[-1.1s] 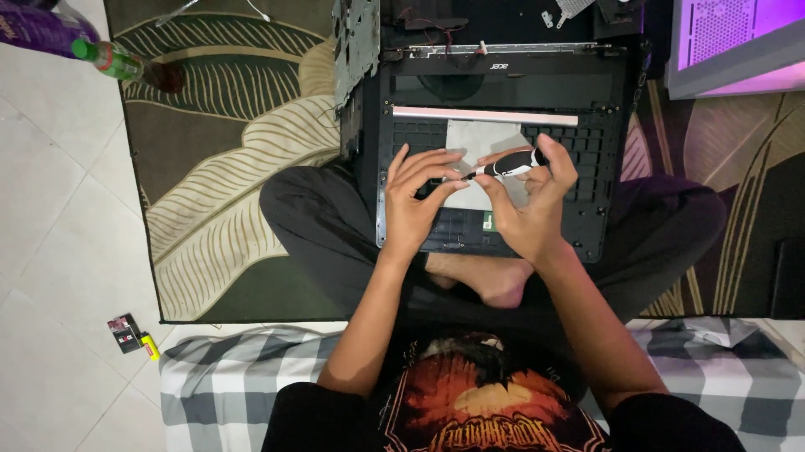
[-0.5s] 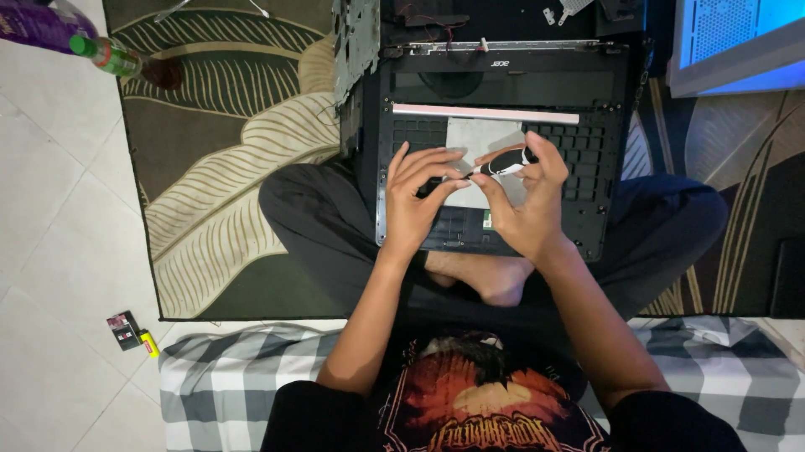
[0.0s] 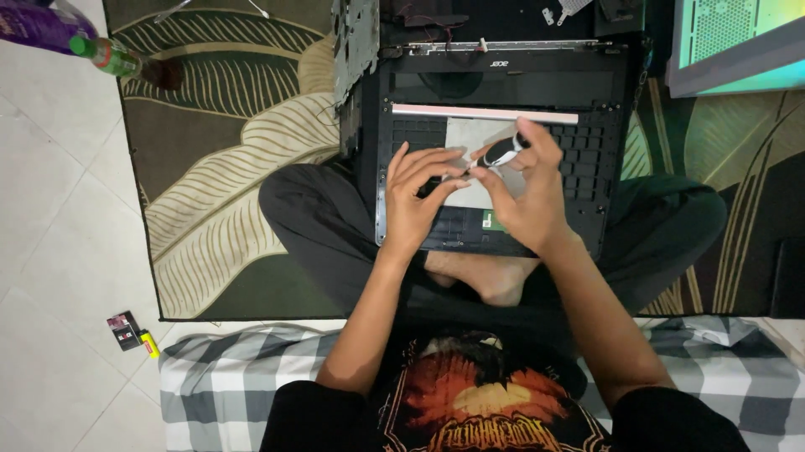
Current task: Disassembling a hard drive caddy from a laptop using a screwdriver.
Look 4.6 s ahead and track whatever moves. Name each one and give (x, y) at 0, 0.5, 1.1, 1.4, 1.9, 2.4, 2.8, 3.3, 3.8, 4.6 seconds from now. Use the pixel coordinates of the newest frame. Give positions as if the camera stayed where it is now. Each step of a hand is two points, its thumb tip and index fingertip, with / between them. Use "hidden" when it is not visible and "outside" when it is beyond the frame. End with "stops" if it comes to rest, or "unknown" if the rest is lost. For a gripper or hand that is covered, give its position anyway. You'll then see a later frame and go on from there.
black and white screwdriver: (498, 153) (483, 98) (493, 93) (496, 119) (496, 126) (500, 126) (496, 133) (497, 125) (495, 131) (495, 138)
left hand: (469, 181)/(464, 175) (474, 178)/(459, 135) (469, 175)/(453, 144) (448, 165)/(450, 153) (446, 165)/(449, 161) (444, 165)/(446, 158) (446, 162)/(447, 159) (446, 163)/(446, 157) (451, 169)/(450, 161) (453, 171)/(451, 167)
right hand: (491, 170)/(532, 121) (469, 114)/(496, 69) (469, 108)/(522, 53) (475, 133)/(525, 79) (475, 142)/(525, 89) (476, 140)/(528, 88) (475, 147)/(533, 89) (478, 134)/(544, 71) (473, 147)/(525, 92) (473, 152)/(525, 101)

